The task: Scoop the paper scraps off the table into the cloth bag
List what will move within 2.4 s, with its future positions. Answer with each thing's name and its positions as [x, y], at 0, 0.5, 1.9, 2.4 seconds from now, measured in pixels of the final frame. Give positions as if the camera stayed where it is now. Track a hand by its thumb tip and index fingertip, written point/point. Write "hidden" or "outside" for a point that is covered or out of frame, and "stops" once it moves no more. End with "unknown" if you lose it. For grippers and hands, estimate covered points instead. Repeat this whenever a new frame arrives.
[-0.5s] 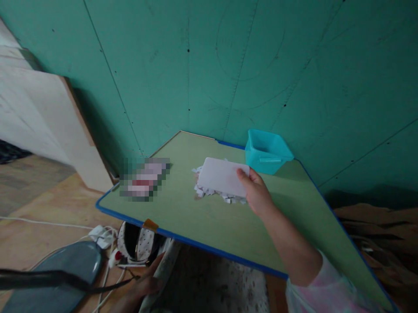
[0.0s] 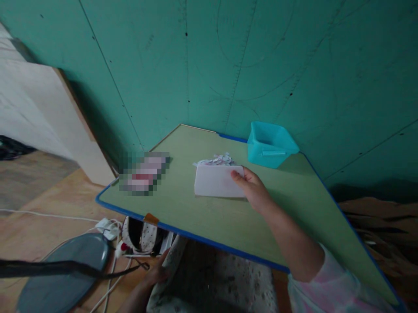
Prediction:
white sheet of card: [219, 181] [225, 178] [223, 181] [221, 190]
floral cloth bag: [212, 280] [212, 290] hidden [207, 299]
left hand: [165, 272]/[169, 254] [167, 265]/[176, 245] unknown
right hand: [232, 172]/[228, 170] [238, 169]/[234, 168] [234, 176]/[234, 172] [234, 186]/[234, 180]

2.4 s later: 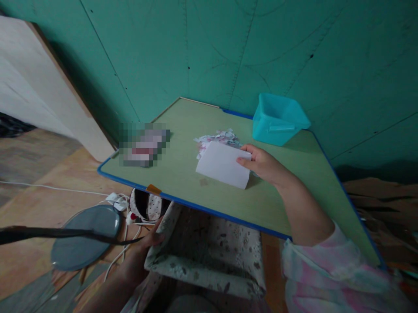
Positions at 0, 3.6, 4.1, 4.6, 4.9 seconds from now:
white sheet of card: [224, 164] [208, 185] [206, 189] [207, 189] [205, 193]
floral cloth bag: [208, 256] [207, 247] stops
left hand: [166, 238]/[175, 220] [165, 231]/[168, 208] [167, 231]/[172, 210] stops
right hand: [237, 160]/[238, 155] [223, 180]/[223, 176] [222, 184]/[220, 179] [222, 184]/[220, 178] [221, 189]/[220, 183]

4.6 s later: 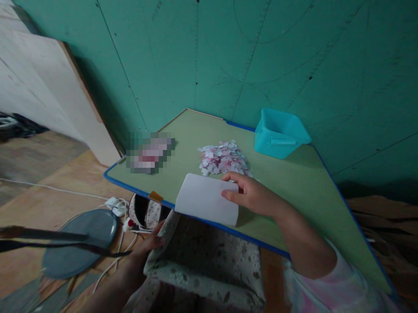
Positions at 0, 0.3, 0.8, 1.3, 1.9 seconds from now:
white sheet of card: [208, 199] [206, 203] [212, 185] [220, 197] [216, 238]
floral cloth bag: [206, 263] [205, 263] [203, 262] [205, 262] [194, 272]
left hand: [167, 239]/[174, 217] [166, 239]/[174, 217] [162, 240]/[168, 221] [164, 242]/[169, 223] [162, 248]/[172, 221]
right hand: [223, 195]/[221, 189] [222, 200]/[221, 194] [229, 179]/[228, 172] [240, 208]/[237, 196] [244, 259]/[231, 254]

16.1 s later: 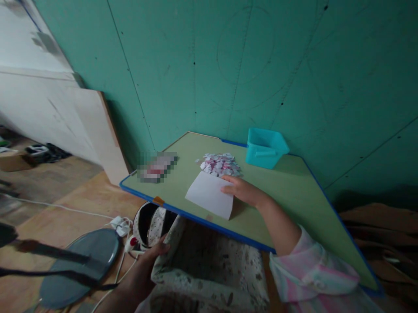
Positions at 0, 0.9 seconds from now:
white sheet of card: [210, 194] [205, 200]
right hand: [222, 191]/[215, 184] [216, 198]/[210, 192]

